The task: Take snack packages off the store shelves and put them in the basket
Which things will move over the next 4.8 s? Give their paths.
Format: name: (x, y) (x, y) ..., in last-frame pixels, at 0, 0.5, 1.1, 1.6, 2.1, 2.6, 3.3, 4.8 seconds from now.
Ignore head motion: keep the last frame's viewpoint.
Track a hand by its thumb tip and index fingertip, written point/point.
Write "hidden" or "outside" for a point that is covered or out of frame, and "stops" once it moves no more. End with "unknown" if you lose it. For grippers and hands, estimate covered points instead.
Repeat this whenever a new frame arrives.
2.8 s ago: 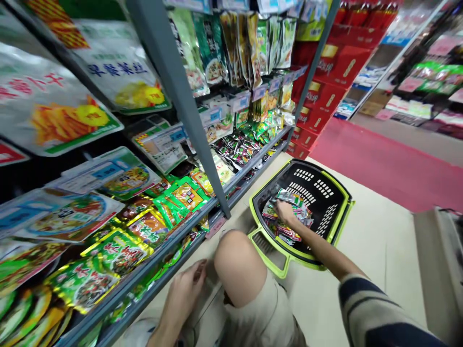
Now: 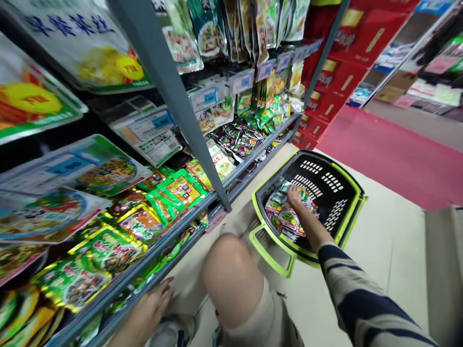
white and green spicy radish packet: (295, 194) (300, 182) outside hidden hidden hidden outside outside
left hand: (173, 297)/(180, 285) (166, 283)/(170, 275) unknown
right hand: (286, 190)/(287, 186) (306, 186)/(305, 187) outside unknown

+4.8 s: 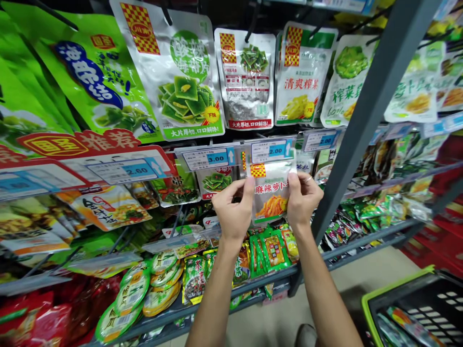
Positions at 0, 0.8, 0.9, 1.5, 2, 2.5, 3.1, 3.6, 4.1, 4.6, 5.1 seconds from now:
white and green spicy radish packet: (271, 189) (266, 188) (266, 187) (261, 181) (256, 177) (253, 167) (256, 163) stops
white and green spicy radish packet: hidden hidden hidden hidden hidden hidden hidden (421, 328) outside outside (264, 245)
left hand: (253, 180)/(256, 184) (256, 181)/(252, 159) (256, 181)/(251, 158) (251, 183)/(251, 158) (248, 179)/(248, 161) unknown
right hand: (293, 173)/(288, 178) (283, 171)/(285, 157) (280, 173)/(281, 158) (270, 180)/(275, 156) (264, 174)/(266, 161) (254, 171)/(257, 168) outside (437, 346)/(446, 345) outside outside (302, 251)/(293, 225)

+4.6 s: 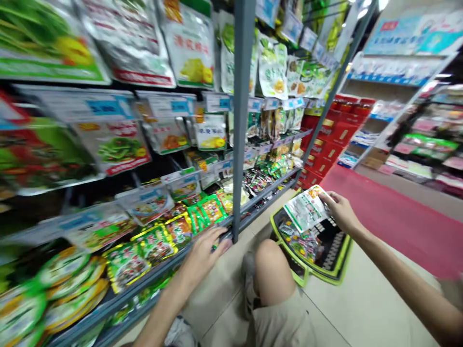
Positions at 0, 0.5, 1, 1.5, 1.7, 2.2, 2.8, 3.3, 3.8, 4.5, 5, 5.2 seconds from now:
white and green spicy radish packet: (307, 208) (180, 184) (179, 159) (180, 154) (179, 154) (176, 151) (180, 151) (180, 148) (177, 143) (162, 136) stops
left hand: (221, 246)/(221, 237) (182, 185)/(185, 174) (155, 150)/(159, 150) (147, 138)/(142, 134) (146, 135)/(136, 130) (167, 144)/(151, 122) (168, 142)/(154, 122) (168, 142)/(153, 119) (163, 140)/(155, 121) (207, 222)/(210, 218) (220, 237)/(218, 236) (217, 236)/(214, 237)
right hand: (319, 196)/(319, 198) (192, 173)/(192, 165) (182, 145)/(186, 148) (188, 134)/(189, 131) (185, 135)/(183, 125) (178, 136)/(174, 120) (178, 135)/(172, 115) (181, 135)/(180, 110) (171, 134)/(170, 117) (289, 215)/(287, 211) (296, 237)/(299, 235) (282, 228)/(284, 224)

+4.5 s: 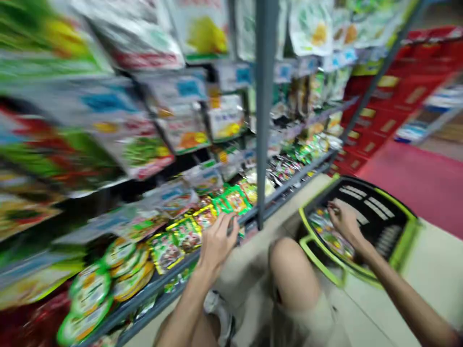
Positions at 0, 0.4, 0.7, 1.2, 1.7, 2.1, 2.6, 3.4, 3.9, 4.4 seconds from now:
white and green spicy radish packet: hidden hidden (334, 219) (335, 205) (271, 191) (200, 149) (203, 137) (204, 139) (206, 135) (201, 131)
left hand: (235, 218)/(238, 213) (248, 229)/(246, 227) (245, 227)/(243, 227) (251, 226)/(249, 226) (263, 197)/(260, 188) (173, 146)/(174, 141) (177, 131)/(159, 115) (179, 133)/(170, 109) (176, 126)/(170, 105) (181, 137)/(168, 109)
right hand: (327, 210)/(325, 205) (333, 232)/(337, 230) (315, 221)/(318, 217) (348, 201)/(345, 203) (290, 219)/(290, 214) (201, 140)/(209, 143) (200, 130)/(200, 103) (200, 127)/(191, 103) (195, 121)/(188, 103) (193, 131)/(189, 102)

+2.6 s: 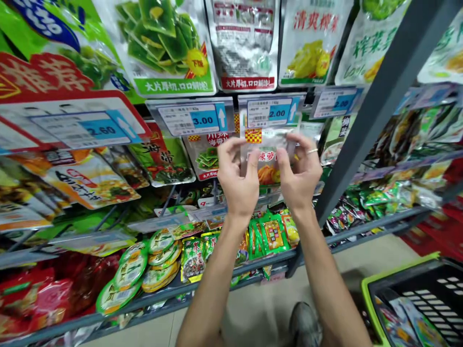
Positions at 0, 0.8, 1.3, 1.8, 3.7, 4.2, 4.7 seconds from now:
white and green spicy radish packet: (266, 157) (266, 159) (270, 156) (264, 150) (253, 143) (253, 143) hidden
white and green spicy radish packet: hidden hidden hidden hidden (444, 319) (335, 218) (260, 171)
left hand: (258, 153)/(246, 134) (258, 155)/(257, 129) (261, 148)/(259, 125) (253, 156)/(251, 128) unknown
right hand: (278, 154)/(287, 127) (278, 151)/(278, 126) (279, 145)/(276, 125) (265, 153)/(272, 124) outside (411, 222)/(381, 201) (277, 166)/(277, 152)

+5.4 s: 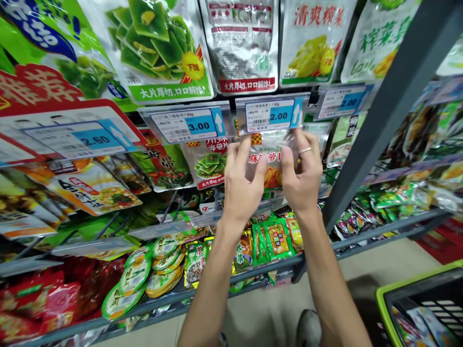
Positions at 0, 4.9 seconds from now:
right hand: (289, 151)/(291, 121) outside

